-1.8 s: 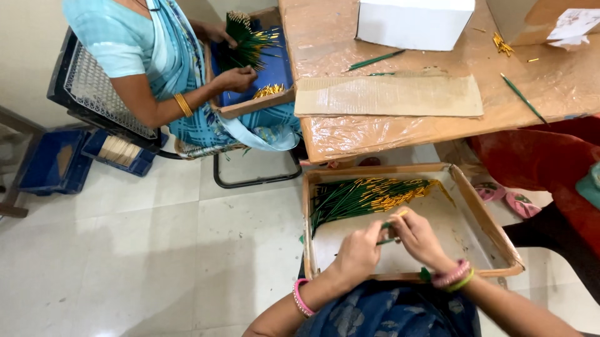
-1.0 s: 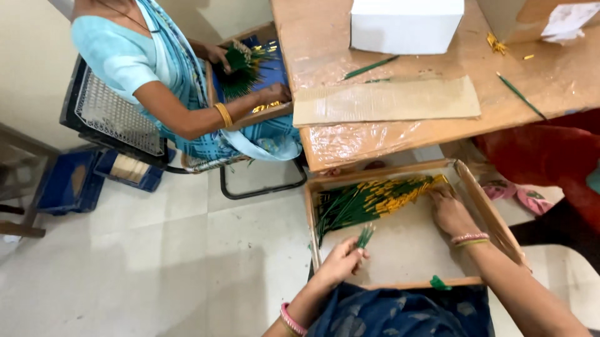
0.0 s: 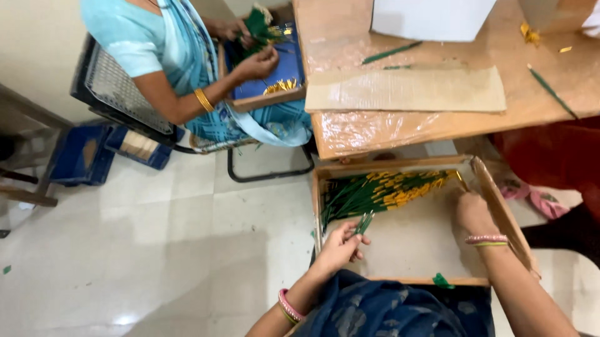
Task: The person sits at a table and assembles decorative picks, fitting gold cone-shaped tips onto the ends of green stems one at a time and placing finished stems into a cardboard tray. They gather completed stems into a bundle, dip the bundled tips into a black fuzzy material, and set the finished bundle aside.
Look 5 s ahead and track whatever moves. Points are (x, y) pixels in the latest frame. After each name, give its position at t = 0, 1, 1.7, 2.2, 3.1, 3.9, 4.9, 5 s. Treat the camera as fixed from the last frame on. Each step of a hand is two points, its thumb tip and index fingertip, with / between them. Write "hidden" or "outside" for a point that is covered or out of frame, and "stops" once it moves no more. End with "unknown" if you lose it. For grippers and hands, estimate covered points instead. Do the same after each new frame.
small bunch of green stems: (363, 225) (385, 223) (397, 233) (400, 234) (372, 230) (372, 227) (363, 223) (361, 224)
gold cone tip: hidden (433, 212) (443, 232) (437, 238) hidden hidden hidden hidden
left hand: (359, 236)/(363, 224) (389, 233)/(392, 224) (408, 246)/(417, 240) (410, 249)/(419, 243) (366, 236)/(368, 232) (372, 236)/(377, 230) (359, 234)/(364, 229) (357, 234)/(360, 228)
right hand: (463, 205)/(458, 196) (444, 211)/(434, 202) (455, 233)/(447, 228) (442, 236)/(438, 234) (445, 220)/(440, 208) (448, 218)/(443, 209) (451, 205)/(443, 191) (450, 198)/(441, 186)

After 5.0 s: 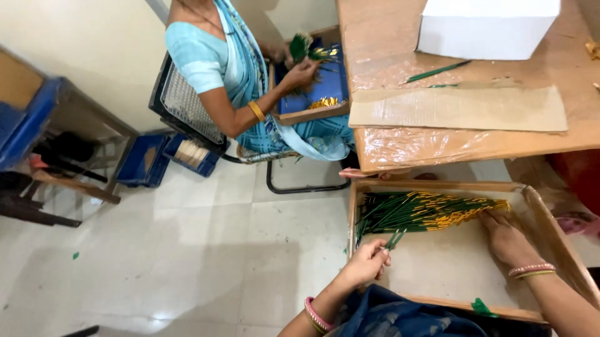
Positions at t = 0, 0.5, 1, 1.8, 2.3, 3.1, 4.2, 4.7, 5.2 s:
small bunch of green stems: (392, 242) (389, 232) (407, 247) (437, 252) (443, 262) (387, 236) (405, 233) (444, 255) (457, 275)
gold cone tip: hidden hidden hidden (465, 244) (470, 259) hidden hidden hidden hidden
gold cone tip: hidden hidden hidden hidden hidden hidden hidden (471, 250) (472, 271)
left hand: (386, 251)/(391, 246) (385, 243)/(388, 238) (404, 256)/(407, 248) (434, 262)/(440, 260) (434, 269)/(444, 267) (386, 240)/(391, 237) (398, 241)/(402, 240) (431, 266)/(440, 258) (442, 279)/(453, 276)
right hand: (492, 225)/(483, 212) (502, 241)/(502, 244) (511, 246)/(510, 239) (478, 246)/(465, 240) (480, 255)/(472, 253) (505, 238)/(504, 242) (486, 232)/(479, 230) (481, 258)/(474, 248) (476, 264)/(474, 267)

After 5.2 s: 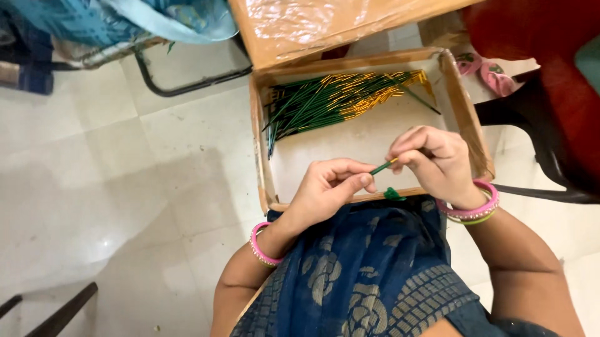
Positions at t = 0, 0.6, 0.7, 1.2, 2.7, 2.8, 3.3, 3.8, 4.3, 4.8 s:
bundle of gold-tipped green stems: (330, 100) (334, 92) (333, 89) (342, 90) (339, 121) (342, 122) (362, 121) (356, 130) (368, 129) (365, 108)
left hand: (364, 177)/(375, 170) (313, 86)/(314, 81) (311, 83)/(312, 81) (326, 89)/(313, 82) (339, 146)/(331, 130) (341, 149)/(330, 129) (348, 152)/(343, 126) (335, 166)/(326, 143) (349, 160)/(345, 140) (380, 129)/(369, 104)
right hand: (398, 152)/(395, 155) (329, 140)/(330, 126) (324, 142)/(327, 122) (327, 142)/(338, 111) (338, 125)/(328, 129) (340, 125)/(329, 128) (347, 122)/(331, 123) (337, 135)/(317, 137) (347, 137)/(331, 138) (352, 128)/(358, 106)

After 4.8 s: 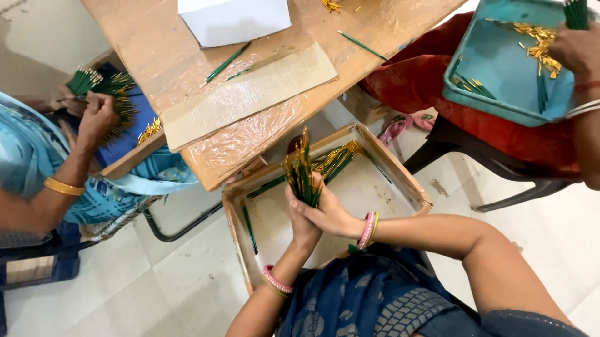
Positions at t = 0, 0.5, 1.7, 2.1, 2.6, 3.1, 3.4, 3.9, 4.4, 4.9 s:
bundle of gold-tipped green stems: (304, 183) (315, 195) (317, 193) (318, 193) (318, 193) (320, 183) (290, 173) (281, 176) (284, 179) (289, 185)
left hand: (322, 193)/(306, 179) (329, 201)/(303, 180) (330, 202)/(318, 179) (331, 200)/(310, 173) (330, 200)/(313, 174) (325, 202)/(318, 184) (291, 198)/(282, 186) (273, 193)/(265, 177) (273, 198)/(267, 187) (285, 208)/(279, 196)
right hand: (295, 201)/(296, 184) (299, 211)/(298, 194) (304, 204)/(313, 172) (305, 203)/(312, 171) (305, 205)/(312, 173) (306, 192)/(310, 171) (331, 140)/(326, 131) (329, 172)/(318, 167) (320, 192)/(311, 192) (298, 203)/(296, 203)

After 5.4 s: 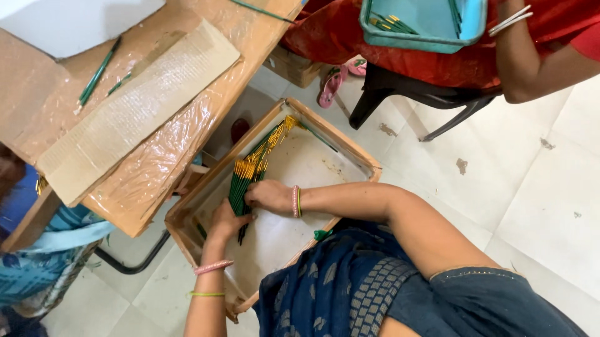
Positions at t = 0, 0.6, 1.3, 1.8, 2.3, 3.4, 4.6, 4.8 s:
bundle of gold-tipped green stems: (241, 190) (249, 185) (250, 197) (259, 208) (261, 217) (202, 204) (230, 200) (240, 205)
left hand: (254, 216)/(237, 204) (247, 207)/(240, 199) (258, 223)/(251, 208) (277, 223)/(267, 205) (274, 218)/(259, 194) (216, 227)/(199, 221) (234, 224)/(223, 215) (238, 230)/(230, 221)
right hand: (254, 208)/(252, 205) (258, 209)/(257, 206) (251, 214)/(241, 191) (256, 237)/(244, 183) (255, 240)/(240, 201) (274, 158)/(263, 141) (271, 143)/(263, 134) (276, 149)/(272, 139)

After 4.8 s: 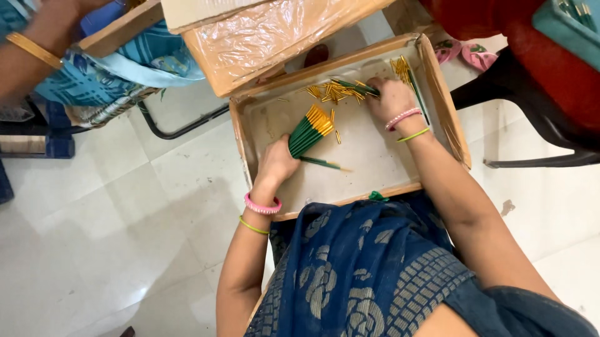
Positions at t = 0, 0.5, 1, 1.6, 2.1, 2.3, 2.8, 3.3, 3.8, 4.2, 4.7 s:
bundle of gold-tipped green stems: (307, 134) (314, 140) (296, 126) (290, 121) (293, 121) (294, 121) (298, 119) (299, 118) (303, 122) (310, 129) (335, 123)
left hand: (294, 155)/(290, 143) (301, 164)/(299, 145) (299, 155)/(287, 141) (294, 149)/(283, 135) (295, 149)/(283, 134) (295, 149)/(283, 134) (301, 145)/(289, 133) (296, 147)/(286, 131) (304, 152)/(295, 136) (319, 156)/(312, 150) (338, 151)/(324, 118)
right hand: (369, 98)/(369, 87) (368, 101)/(371, 90) (365, 104)/(367, 94) (337, 134)/(331, 119) (324, 134)/(320, 121) (329, 128)/(323, 118) (326, 142)/(318, 138) (327, 153)/(327, 148) (319, 141)/(318, 134) (312, 140)/(308, 141) (312, 146)/(324, 119)

